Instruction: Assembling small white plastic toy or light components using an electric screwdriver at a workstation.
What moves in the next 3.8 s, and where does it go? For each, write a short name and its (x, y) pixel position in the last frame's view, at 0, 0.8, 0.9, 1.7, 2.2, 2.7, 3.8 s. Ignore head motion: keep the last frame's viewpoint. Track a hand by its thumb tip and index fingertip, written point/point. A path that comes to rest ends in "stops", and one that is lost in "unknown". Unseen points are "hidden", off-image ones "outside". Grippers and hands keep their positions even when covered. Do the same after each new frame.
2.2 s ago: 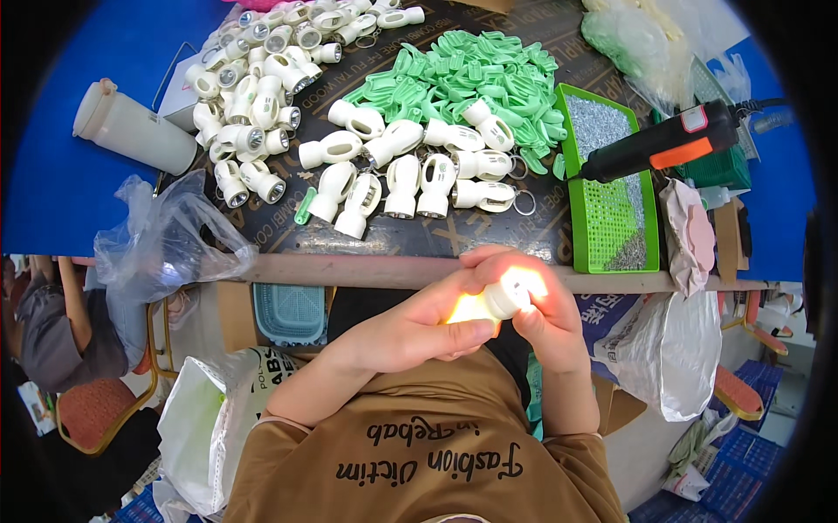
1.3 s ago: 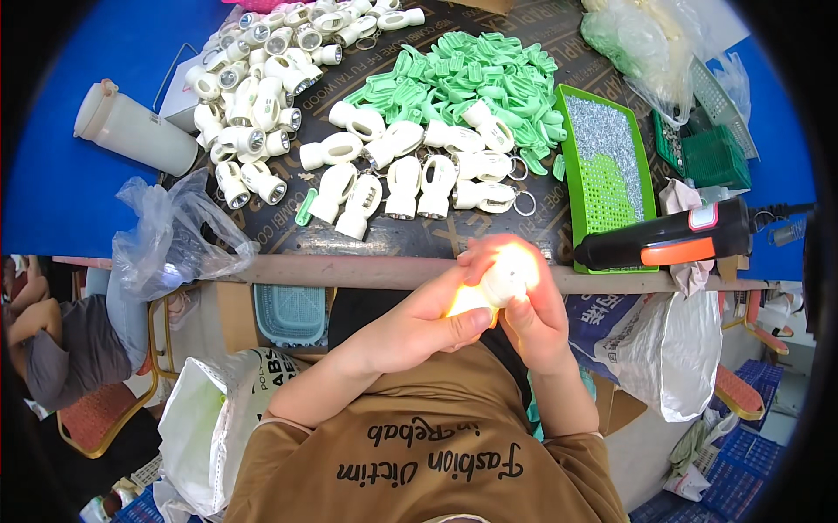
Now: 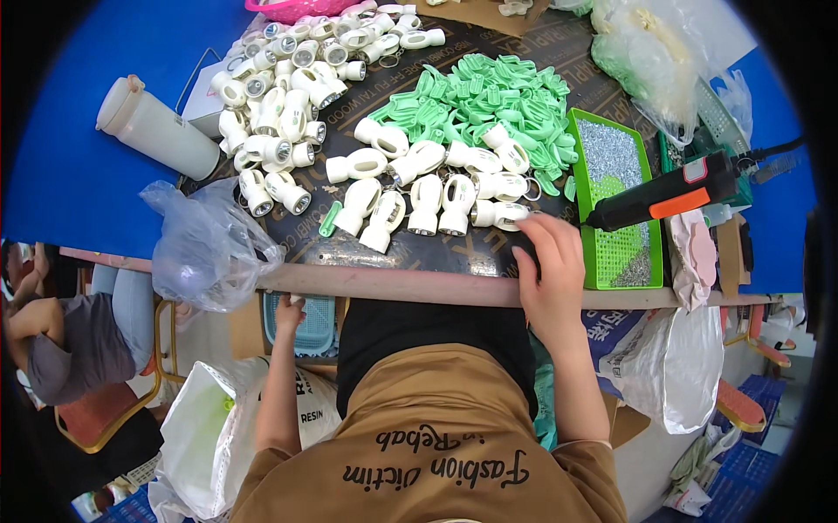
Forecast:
white keychain flashlight: (500, 216) (527, 255) (505, 261) (491, 263) (491, 269) stops
green plastic battery cover: hidden hidden hidden (544, 196) hidden hidden (482, 268)
left hand: (304, 299)/(299, 292) (438, 355)/(446, 316) (484, 323)/(494, 265) (478, 282)/(480, 248) (478, 290)/(484, 256) stops
right hand: (526, 249)/(526, 227) (510, 279)/(520, 237) (483, 288)/(501, 248) (551, 224)/(551, 218) (556, 213)/(555, 179) (552, 280)/(550, 270) (500, 287)/(484, 268)

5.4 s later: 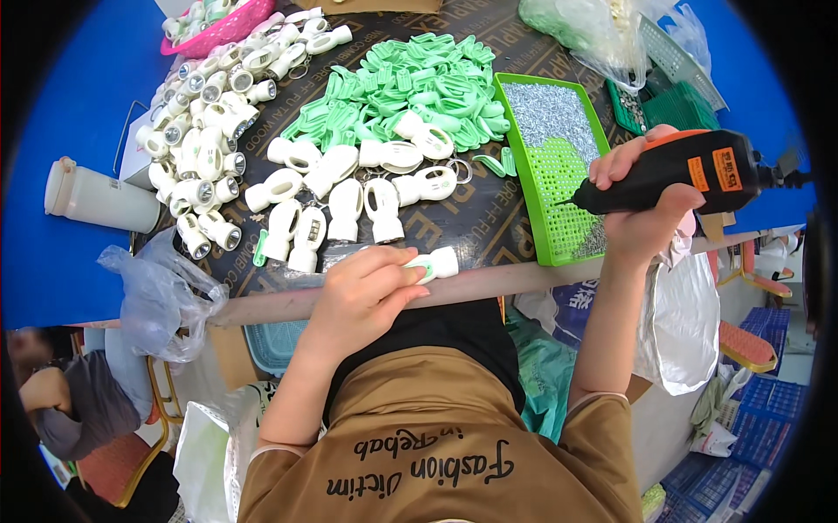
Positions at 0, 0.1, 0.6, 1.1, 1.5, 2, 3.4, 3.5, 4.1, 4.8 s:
white keychain flashlight: (427, 267) (428, 267) (428, 267) (427, 267) (426, 267) (431, 268) (430, 269) (430, 269) (423, 262) (408, 274)
black and orange electric screwdriver: (670, 174) (666, 180) (673, 206) (668, 203) (679, 201) (551, 226) (487, 238) (484, 239) (619, 182) (612, 169)
right hand: (702, 205)/(644, 126) (689, 197)/(641, 133) (703, 218)/(661, 161) (700, 209)/(653, 160) (744, 224)/(680, 145) (714, 282)/(544, 141) (647, 307)/(494, 183) (648, 313)/(493, 188) (700, 185)/(621, 117) (497, 293)/(500, 283)

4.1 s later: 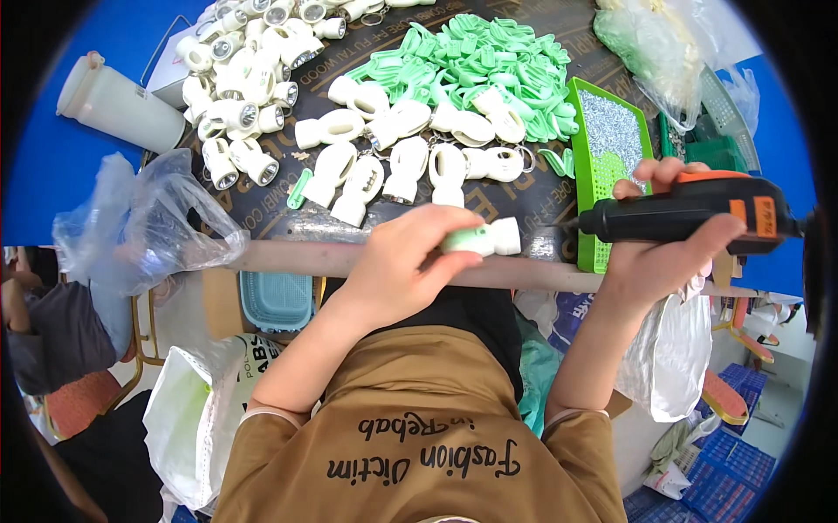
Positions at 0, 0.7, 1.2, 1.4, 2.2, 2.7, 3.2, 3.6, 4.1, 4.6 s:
white keychain flashlight: (481, 239) (472, 248) (487, 267) (491, 273) (495, 281) (496, 281) (489, 286) (447, 305) (277, 276) hidden
white keychain flashlight: (494, 163) (494, 163) (494, 163) (494, 163) (494, 163) (494, 163) (494, 163) (494, 163) (495, 170) (508, 245)
left hand: (472, 258)/(474, 223) (478, 274)/(496, 234) (490, 288)/(503, 266) (491, 296)/(506, 273) (494, 298)/(515, 273) (496, 301)/(516, 272) (500, 302)/(514, 267) (451, 335)/(466, 301) (289, 270)/(279, 266) (356, 345)/(364, 326)
right hand: (744, 235)/(690, 157) (542, 286)/(548, 277) (529, 273)/(530, 246) (530, 289)/(515, 227) (531, 291)/(482, 249) (530, 293)/(484, 254) (525, 285)/(488, 260) (480, 303)/(458, 263) (497, 189)/(495, 149) (505, 243)/(519, 220)

